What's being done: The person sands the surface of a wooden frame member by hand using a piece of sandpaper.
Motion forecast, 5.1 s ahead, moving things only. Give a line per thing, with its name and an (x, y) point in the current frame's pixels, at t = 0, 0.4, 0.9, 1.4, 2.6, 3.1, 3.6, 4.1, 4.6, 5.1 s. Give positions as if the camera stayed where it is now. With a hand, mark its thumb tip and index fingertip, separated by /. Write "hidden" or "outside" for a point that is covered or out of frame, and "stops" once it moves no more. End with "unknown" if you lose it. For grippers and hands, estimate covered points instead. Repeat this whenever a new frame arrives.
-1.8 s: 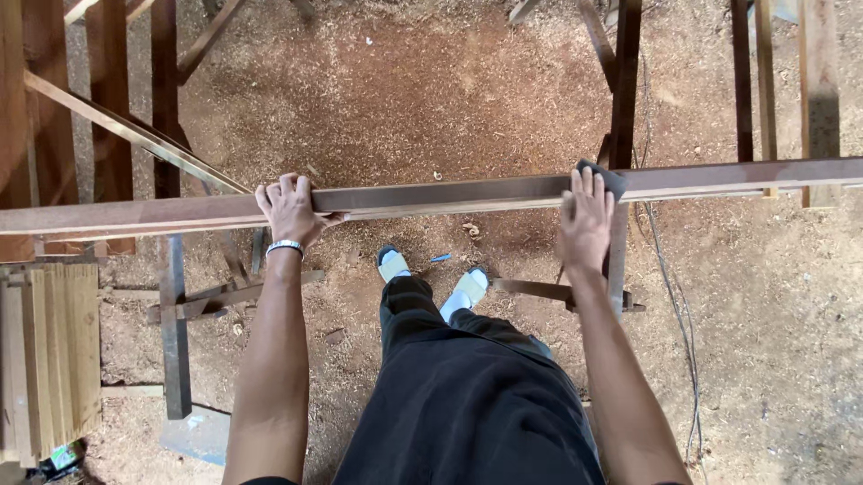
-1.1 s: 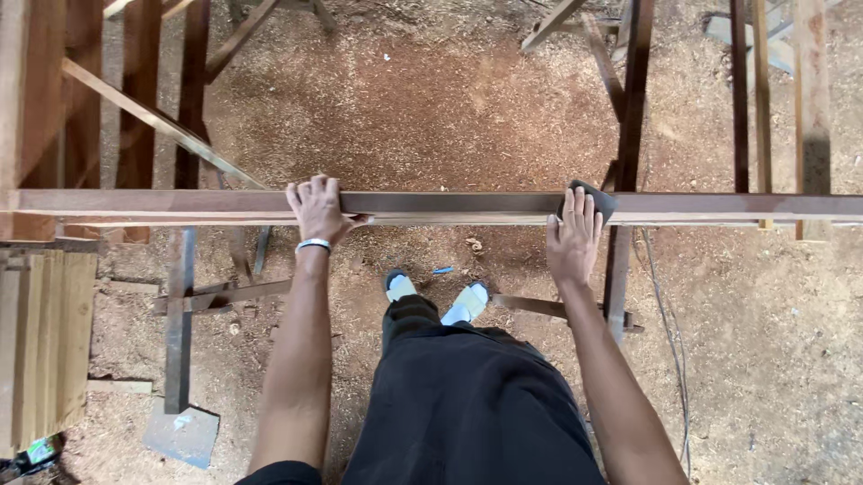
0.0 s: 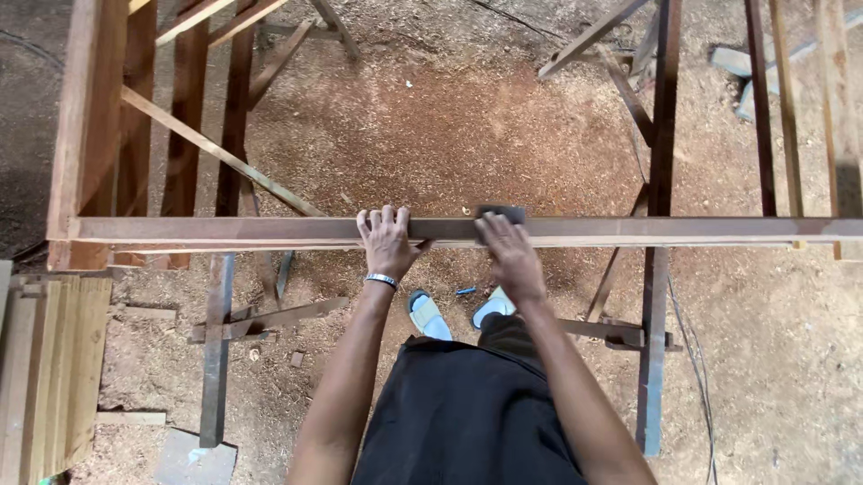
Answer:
dark sandpaper piece: (499, 222) (585, 212) (657, 224) (593, 219) (631, 217) (556, 215) (498, 214) (488, 231) (512, 213) (583, 223)
right hand: (499, 244)/(492, 222) (560, 239)/(556, 207) (633, 238)/(633, 208) (572, 240)/(568, 225) (612, 238)/(607, 211) (560, 249)/(533, 222) (500, 235)/(479, 216) (498, 255)/(472, 230) (508, 234)/(490, 212) (562, 242)/(563, 216)

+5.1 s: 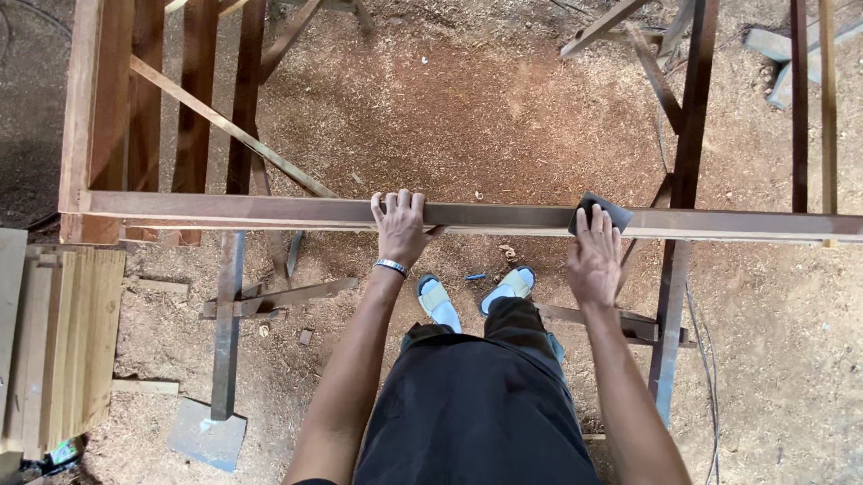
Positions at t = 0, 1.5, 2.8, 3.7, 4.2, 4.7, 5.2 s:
dark sandpaper piece: (601, 217) (527, 213) (576, 208) (552, 203) (423, 198) (546, 205) (559, 213)
left hand: (446, 233)/(419, 204) (442, 234)/(414, 202) (444, 236)/(421, 203) (415, 228)/(402, 193) (367, 232)/(337, 196) stops
right hand: (578, 236)/(581, 210) (522, 239)/(519, 212) (564, 238)/(561, 212) (541, 228)/(531, 203) (424, 220)/(416, 199) (516, 222)/(522, 198) (536, 231)/(537, 207)

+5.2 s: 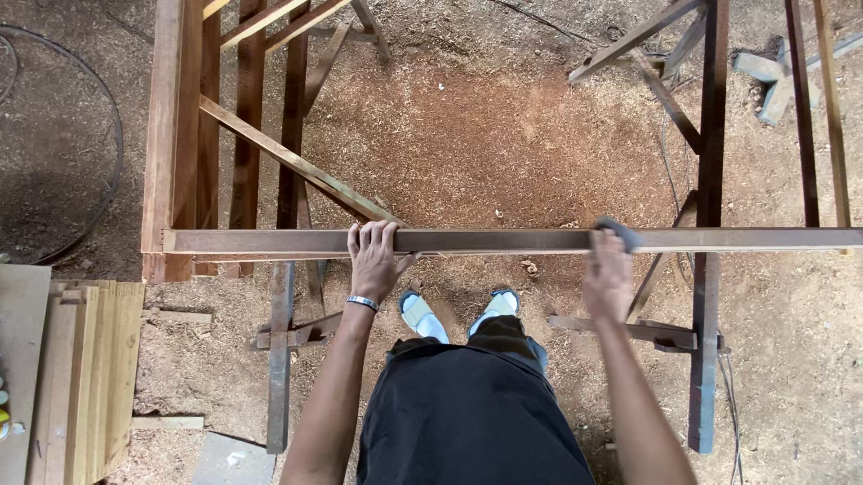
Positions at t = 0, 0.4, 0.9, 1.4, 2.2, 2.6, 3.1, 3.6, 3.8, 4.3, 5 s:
dark sandpaper piece: (615, 236) (506, 224) (637, 240) (638, 228) (678, 230) (692, 231) (681, 227) (656, 224) (734, 235) (709, 226) (784, 234)
left hand: (420, 258)/(394, 225) (418, 257)/(394, 226) (416, 258)/(393, 226) (421, 253)/(400, 219) (567, 259)/(561, 217) (566, 253)/(555, 215) (578, 249)/(558, 224) (579, 215)/(548, 233) (574, 209)/(544, 232) (559, 210)/(532, 240) (555, 209)/(528, 245)
right hand: (593, 253)/(592, 230) (496, 249)/(491, 224) (599, 248)/(606, 227) (611, 238)/(610, 229) (657, 241)/(663, 223) (697, 247)/(694, 226) (679, 247)/(670, 224) (664, 236)/(655, 223) (727, 239)/(710, 228) (709, 243)/(694, 228) (768, 237)/(753, 232)

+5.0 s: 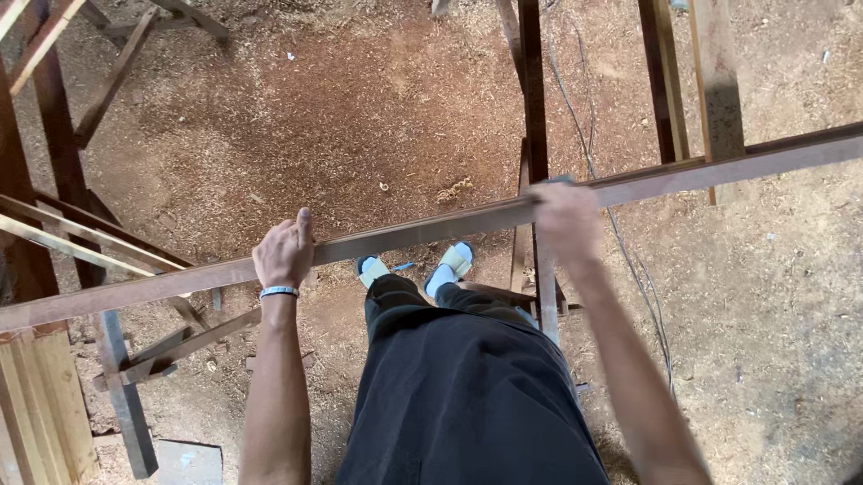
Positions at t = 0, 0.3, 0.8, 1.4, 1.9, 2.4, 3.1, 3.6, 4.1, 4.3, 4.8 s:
dark sandpaper piece: (556, 191) (492, 202) (567, 181) (526, 192) (613, 195) (615, 198) (591, 193) (542, 193) (451, 212) (546, 202) (540, 200)
right hand: (537, 198)/(528, 193) (488, 217)/(477, 206) (561, 203)/(552, 182) (520, 240)/(510, 197) (590, 217)/(591, 181) (576, 218)/(582, 188) (556, 212)/(559, 180) (520, 212)/(517, 190) (447, 237)/(437, 215) (522, 220)/(522, 187) (518, 227)/(512, 193)

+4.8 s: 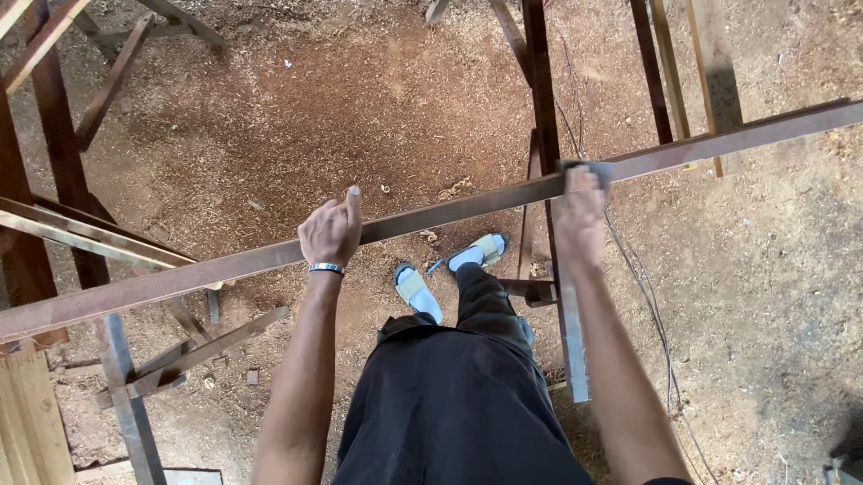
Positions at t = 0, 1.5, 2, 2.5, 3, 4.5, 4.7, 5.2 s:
dark sandpaper piece: (585, 176) (477, 204) (507, 190) (507, 192) (510, 189) (493, 192) (541, 172) (556, 168)
right hand: (563, 204)/(557, 172) (483, 225)/(467, 198) (501, 219)/(494, 187) (499, 219)/(493, 187) (507, 219)/(497, 185) (500, 215)/(484, 185) (536, 201)/(523, 166) (552, 193)/(541, 158)

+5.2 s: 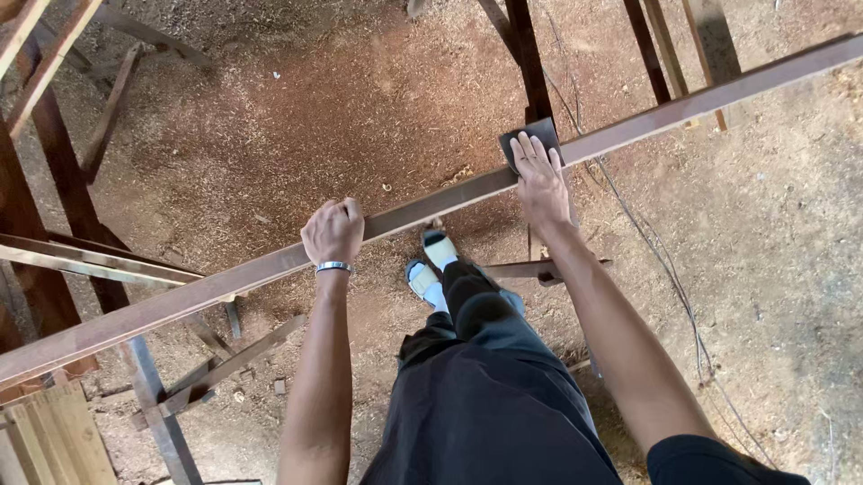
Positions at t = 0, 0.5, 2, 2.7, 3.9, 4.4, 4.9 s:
dark sandpaper piece: (531, 147) (526, 166) (494, 178) (498, 176) (584, 168) (581, 163) (608, 173)
left hand: (346, 200)/(347, 231) (342, 203)/(341, 229) (309, 238)/(309, 259) (315, 227)/(317, 247) (803, 326)/(807, 297) outside outside
right hand: (530, 173)/(516, 139) (522, 191)/(509, 163) (508, 185)/(489, 171) (513, 196)/(487, 170) (579, 196)/(567, 159) (584, 188)/(568, 153) (609, 200)/(594, 164)

